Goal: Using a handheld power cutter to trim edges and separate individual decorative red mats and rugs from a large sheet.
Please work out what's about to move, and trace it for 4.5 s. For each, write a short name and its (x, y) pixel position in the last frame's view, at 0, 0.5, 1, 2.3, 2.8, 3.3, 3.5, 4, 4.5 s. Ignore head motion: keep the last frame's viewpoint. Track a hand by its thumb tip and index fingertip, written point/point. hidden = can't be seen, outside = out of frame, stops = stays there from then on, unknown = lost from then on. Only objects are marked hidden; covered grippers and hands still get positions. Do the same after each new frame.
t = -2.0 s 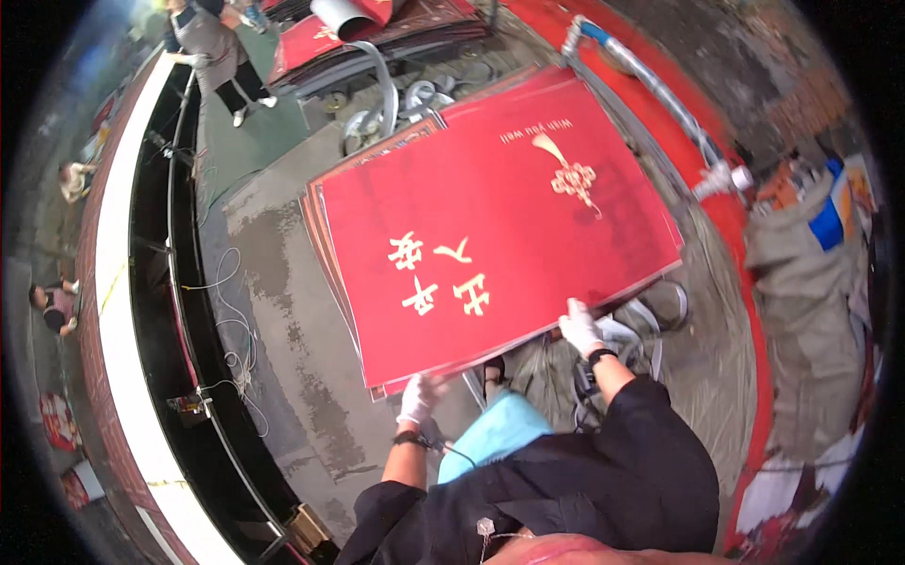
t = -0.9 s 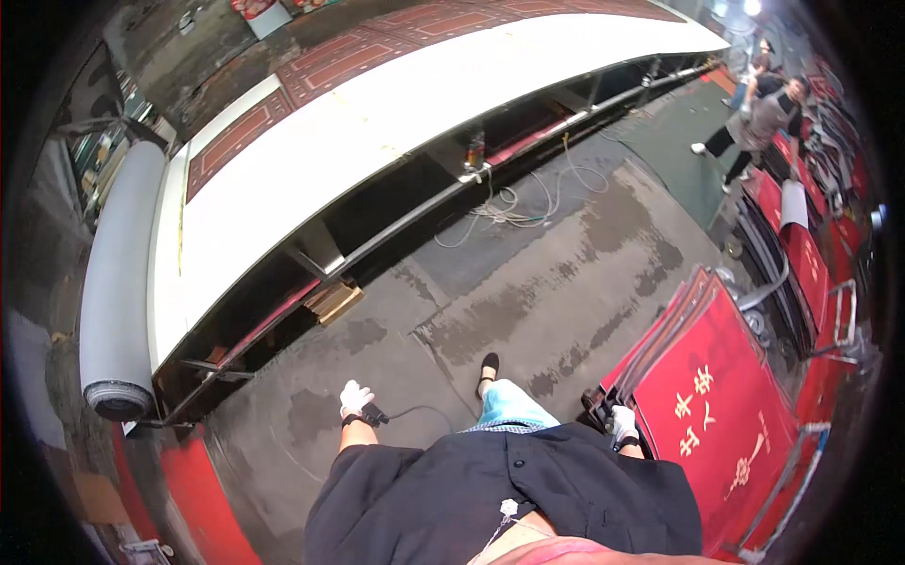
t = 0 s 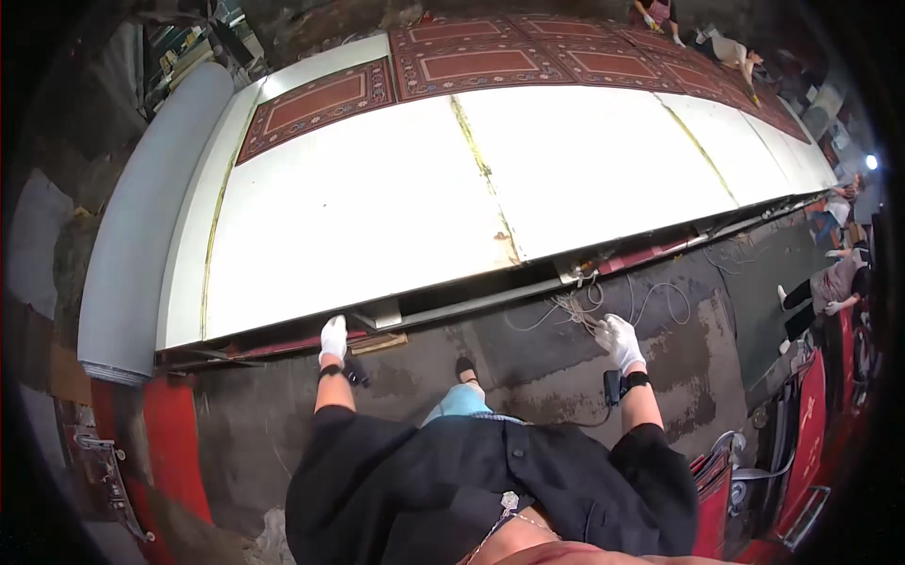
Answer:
brown floral-bordered mat: (475, 65) (475, 65) (475, 65) (471, 53) (472, 62) (499, 76) (482, 85) (489, 93) (506, 82)
brown floral-bordered mat: (314, 105) (314, 105) (314, 105) (314, 105) (365, 81) (328, 127) (315, 134) (327, 115) (329, 110)
left hand: (340, 314)/(343, 314) (385, 228)/(376, 226) (384, 220)/(360, 216) (361, 123)/(368, 131) (350, 104)/(352, 110) (331, 164)/(337, 165) (327, 171)/(334, 173) (360, 131)/(344, 143) (424, 124)/(407, 117)
right hand: (610, 317)/(606, 315) (538, 192)/(534, 197) (453, 128)/(446, 131) (464, 108)/(457, 121) (480, 108)/(475, 113) (489, 120)/(490, 120) (487, 127)/(497, 121) (483, 124)/(488, 124) (548, 190)/(545, 191)

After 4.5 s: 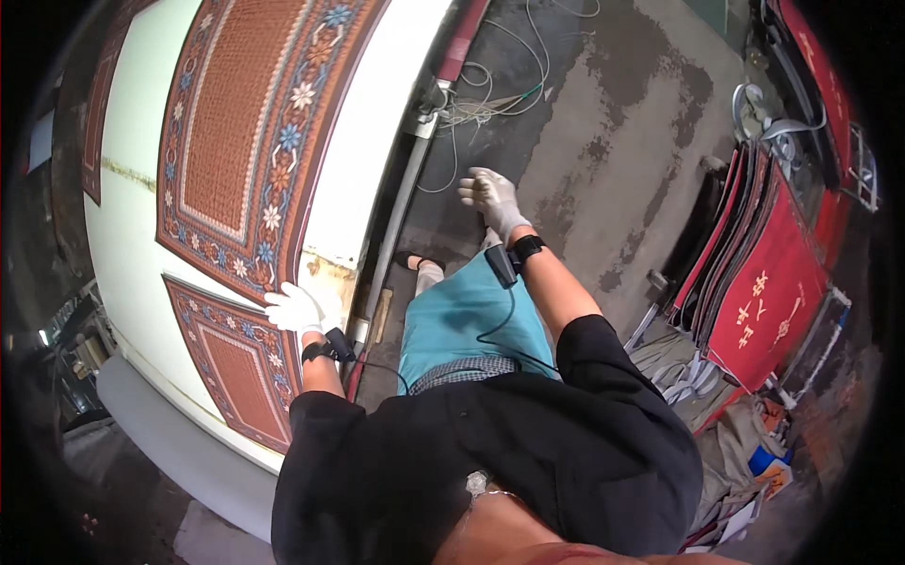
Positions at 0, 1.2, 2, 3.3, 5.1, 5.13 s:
yellow handheld power cutter: hidden hidden hidden outside (342, 312) (342, 311)
left hand: (286, 282)/(266, 295) (293, 249)/(269, 244) (370, 15)/(334, 3) (601, 48)/(575, 19) unknown
right hand: (476, 172)/(469, 168) (584, 135)/(577, 137) outside (591, 83)/(595, 60) (366, 343)/(369, 318) (366, 341)/(367, 317)

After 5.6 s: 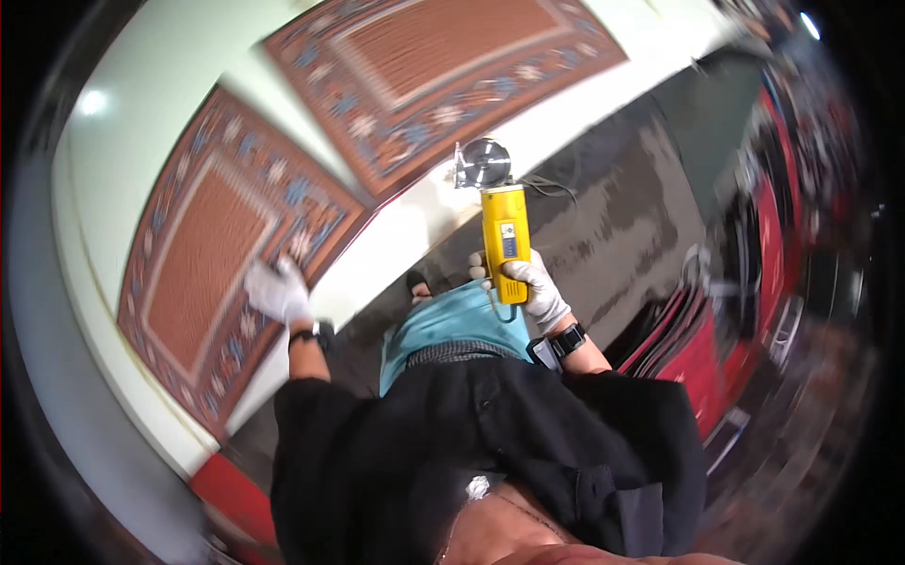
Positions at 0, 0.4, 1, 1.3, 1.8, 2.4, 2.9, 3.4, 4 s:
brown floral-bordered mat: (445, 45) (445, 45) (445, 45) (445, 45) (445, 45) (477, 24) (187, 215) (232, 208) (401, 62)
yellow handheld power cutter: (503, 229) (615, 223) (574, 147) hidden hidden hidden hidden hidden hidden
left hand: (283, 257)/(255, 260) (367, 132)/(337, 114) (496, 95)/(482, 66) (514, 107)/(497, 75) (525, 104)/(501, 75) (412, 89)/(418, 91) (174, 394)/(175, 385) (275, 352)/(273, 342) (503, 135)/(520, 151)
right hand: (509, 262)/(487, 243) (611, 228)/(598, 221) (566, 151)/(564, 151) (538, 138)/(537, 138) (630, 139)/(625, 136) (581, 75)/(581, 59) (414, 149)/(398, 139) (339, 222)/(339, 217) (608, 43)/(603, 45)

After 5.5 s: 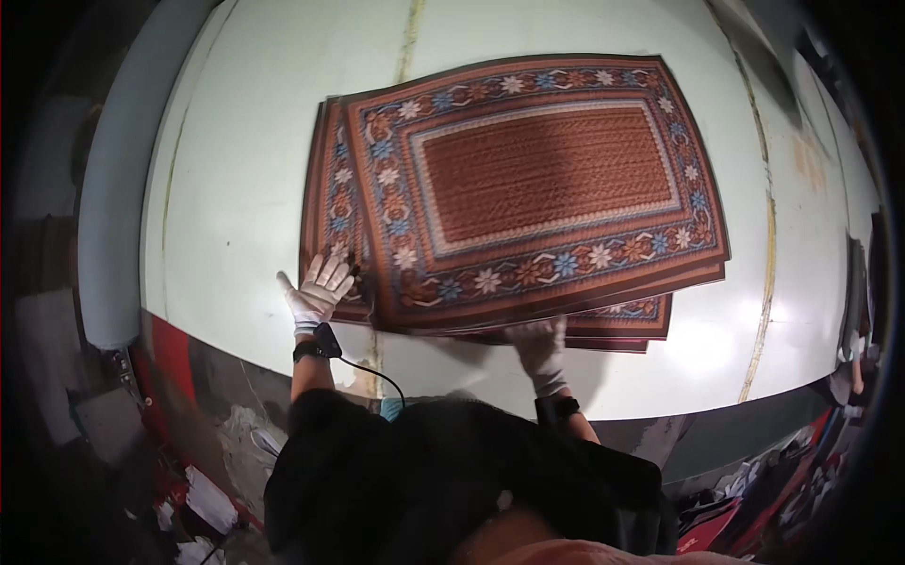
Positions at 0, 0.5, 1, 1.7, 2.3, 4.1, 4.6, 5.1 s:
brown floral-bordered mat: (544, 177) (521, 185) (496, 205) (493, 209) (487, 207) (496, 217) (502, 218) (508, 225)
small stack of brown floral mats: (337, 198) (339, 174) hidden hidden hidden hidden hidden hidden
left hand: (294, 267)/(328, 254) (349, 218)/(356, 208) (322, 210)/(331, 206) (324, 215)/(329, 222) (528, 185)/(511, 154) (324, 243)/(322, 231) (313, 228)/(312, 219) (315, 213)/(320, 208)
right hand: (551, 314)/(530, 308) (513, 313)/(509, 305) (523, 313)/(522, 297) (517, 321)/(513, 321) (675, 211)/(678, 217) (507, 341)/(537, 363) (530, 328)/(548, 338) (560, 342)/(546, 327)

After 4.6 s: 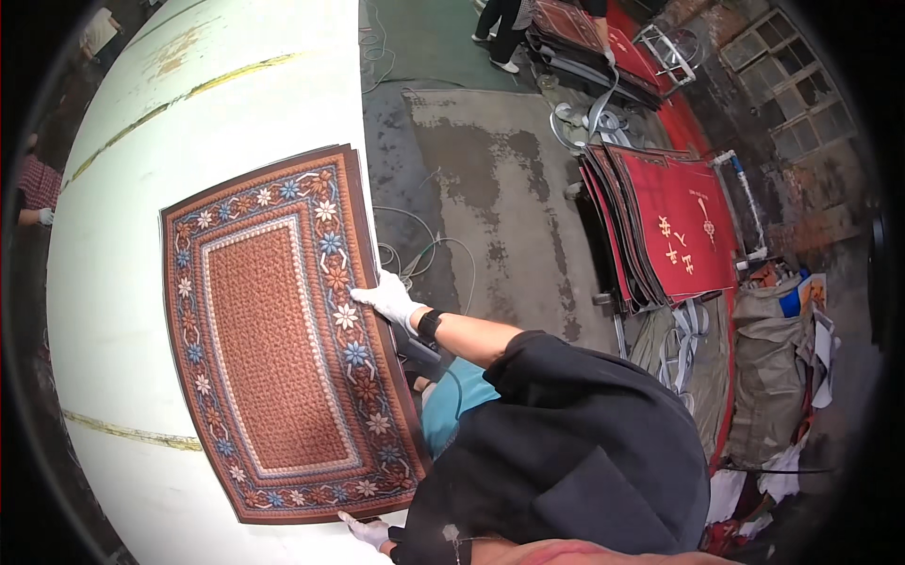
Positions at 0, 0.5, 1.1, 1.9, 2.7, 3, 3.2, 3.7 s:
brown floral-bordered mat: (276, 346) (275, 343) (290, 360) (642, 225) (670, 224) (640, 242) (644, 232) (628, 230)
left hand: (346, 515)/(343, 516) (319, 518)/(321, 513) (332, 511)/(325, 506) (575, 288)/(560, 283) (614, 125)/(609, 121) (596, 185)/(591, 187) (608, 203)/(592, 219) (598, 198)/(593, 208)
right hand: (354, 295)/(365, 272) (357, 262)/(350, 280) (356, 314)/(359, 318) (675, 256)/(662, 265) (652, 264)/(645, 266) (626, 275)/(618, 268) (651, 257)/(636, 251) (623, 270)/(607, 264)

